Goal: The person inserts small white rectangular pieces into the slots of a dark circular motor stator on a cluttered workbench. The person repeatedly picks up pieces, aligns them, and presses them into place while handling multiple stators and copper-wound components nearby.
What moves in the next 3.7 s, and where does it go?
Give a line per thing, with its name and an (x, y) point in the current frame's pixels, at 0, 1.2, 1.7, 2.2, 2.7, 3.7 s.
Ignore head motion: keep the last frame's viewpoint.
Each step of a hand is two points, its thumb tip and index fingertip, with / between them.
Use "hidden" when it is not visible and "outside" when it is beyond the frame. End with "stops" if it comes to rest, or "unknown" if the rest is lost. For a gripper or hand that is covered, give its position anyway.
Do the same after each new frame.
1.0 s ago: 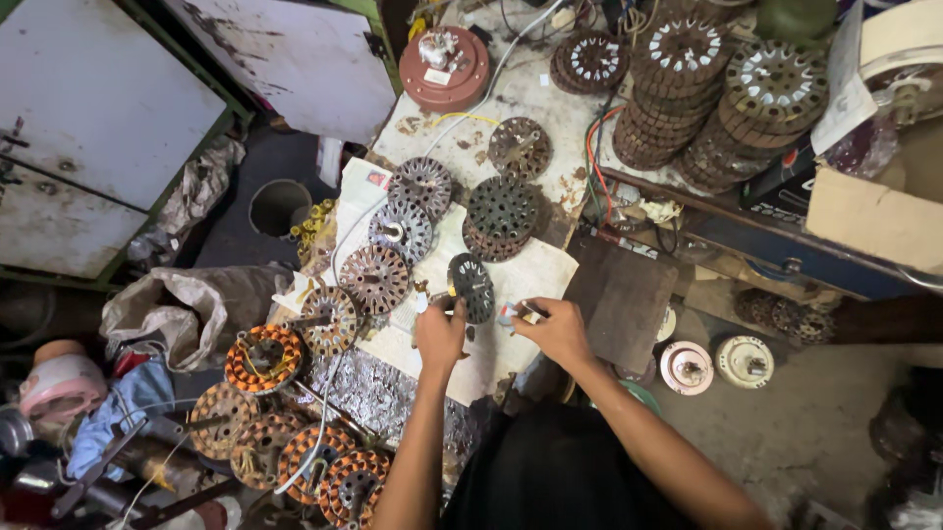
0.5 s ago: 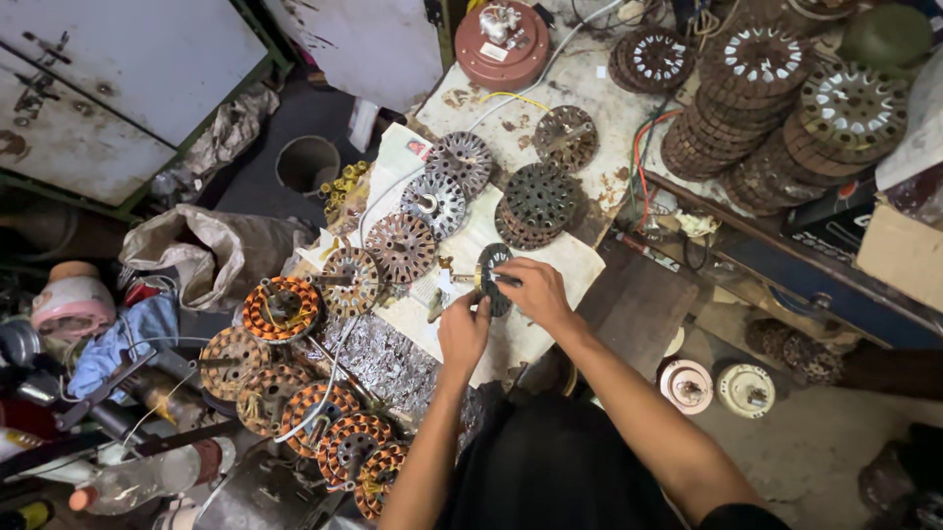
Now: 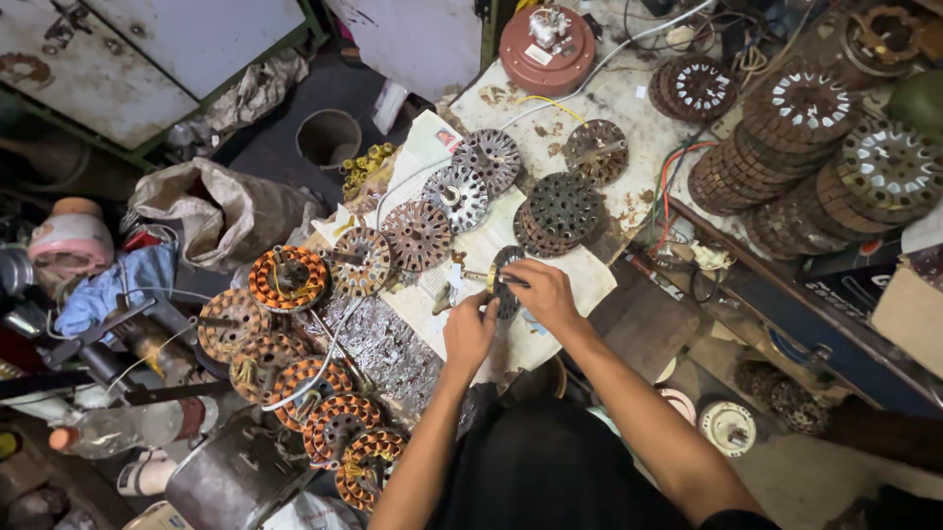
dark stator with shaft and white slot inserts: (505, 281) (506, 291) (525, 283) (521, 277) (524, 281) (546, 264)
thin stick tool: (514, 280) (513, 261) (552, 250) (542, 248) (570, 243) (639, 335)
left hand: (496, 301)/(490, 295) (493, 310)/(486, 303) (512, 273)/(508, 261) (507, 269)/(500, 263) (431, 290)/(426, 283) (455, 266)/(445, 266)
right hand: (511, 286)/(507, 270) (505, 286)/(493, 260) (535, 277)/(536, 250) (533, 274)/(535, 246) (544, 267)/(554, 234) (613, 329)/(618, 316)

